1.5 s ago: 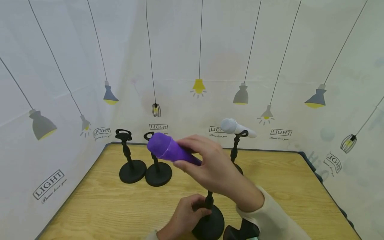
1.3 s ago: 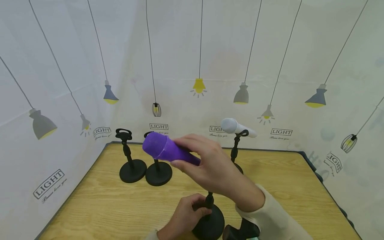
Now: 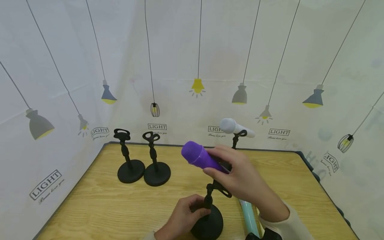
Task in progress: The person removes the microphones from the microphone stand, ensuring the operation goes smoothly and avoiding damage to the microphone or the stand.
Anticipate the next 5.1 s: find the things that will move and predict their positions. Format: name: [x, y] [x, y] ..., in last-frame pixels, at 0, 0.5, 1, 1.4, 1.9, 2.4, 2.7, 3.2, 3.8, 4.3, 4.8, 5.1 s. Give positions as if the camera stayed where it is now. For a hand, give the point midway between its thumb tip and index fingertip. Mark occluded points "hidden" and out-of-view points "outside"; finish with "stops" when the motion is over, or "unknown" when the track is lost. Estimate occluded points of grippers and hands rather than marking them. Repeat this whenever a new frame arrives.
purple microphone: [219, 169] [233, 179] [248, 186] [258, 192] [268, 199] [273, 205] [276, 210] [279, 214] [278, 217] stops
right hand: [203, 159] [220, 164] [235, 167] [244, 169] [257, 175] [264, 181] [268, 188] [273, 196] [273, 204] [272, 204] [277, 196] [258, 193]

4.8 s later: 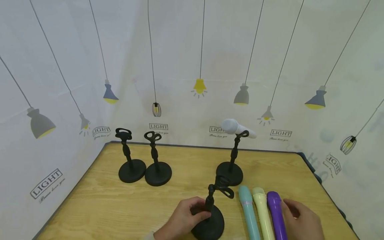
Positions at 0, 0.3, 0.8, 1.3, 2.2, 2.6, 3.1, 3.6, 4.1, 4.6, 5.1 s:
right hand: [278, 197] [260, 194] [236, 192] [214, 191] [205, 195] [203, 192] [205, 193] [211, 193] [205, 193] [216, 190] [225, 175]

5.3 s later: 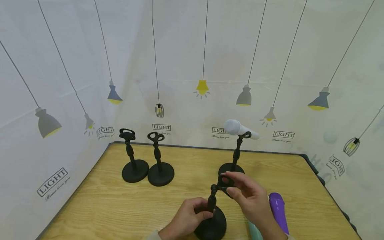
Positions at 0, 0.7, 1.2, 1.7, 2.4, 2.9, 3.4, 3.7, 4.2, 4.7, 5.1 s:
black microphone stand: [212, 203] [212, 204] [212, 204] [205, 201] [189, 195] [176, 191] [164, 188] [158, 186] [143, 184] [130, 181] [123, 180]
left hand: [214, 205] [214, 205] [214, 205] [207, 202] [193, 197] [181, 192] [169, 189] [163, 187] [149, 184] [138, 183] [131, 181]
right hand: [226, 177] [226, 182] [226, 182] [227, 179] [211, 181] [195, 182] [184, 182] [179, 184] [173, 188] [168, 191] [168, 191]

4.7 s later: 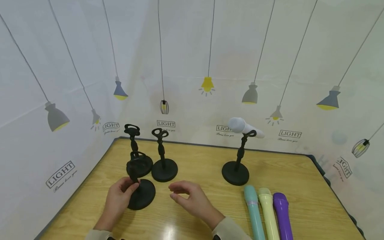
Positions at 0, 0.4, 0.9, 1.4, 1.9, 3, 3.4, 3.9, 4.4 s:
black microphone stand: [134, 177] [127, 175] [123, 174] stops
left hand: [142, 178] [135, 176] [130, 175] [129, 180] [144, 183] [198, 174] [213, 172] [225, 168] [233, 161]
right hand: [171, 187] [171, 188] [172, 188] [174, 188] [182, 184] [221, 163] [234, 156] [248, 148] [253, 142]

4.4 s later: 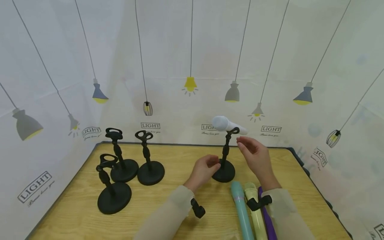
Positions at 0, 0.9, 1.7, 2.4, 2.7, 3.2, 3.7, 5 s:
white microphone: [230, 126] [231, 126] [229, 128] [223, 137] [219, 142] [216, 146] [215, 150] [211, 154]
black microphone stand: [226, 151] [226, 151] [225, 154] [219, 163] [216, 168] [214, 173] [213, 176] [211, 182]
left hand: [219, 159] [225, 155] [224, 156] [219, 165] [217, 170] [215, 176] [215, 179] [212, 185]
right hand: [237, 139] [238, 131] [240, 133] [233, 137] [226, 140] [217, 145] [212, 149] [206, 153]

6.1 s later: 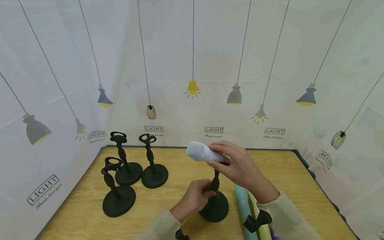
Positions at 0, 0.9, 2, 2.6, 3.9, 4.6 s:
white microphone: [215, 157] [211, 156] [207, 154] [207, 154] [190, 147] [175, 145]
right hand: [208, 154] [203, 153] [201, 153] [203, 154] [187, 149] [174, 145]

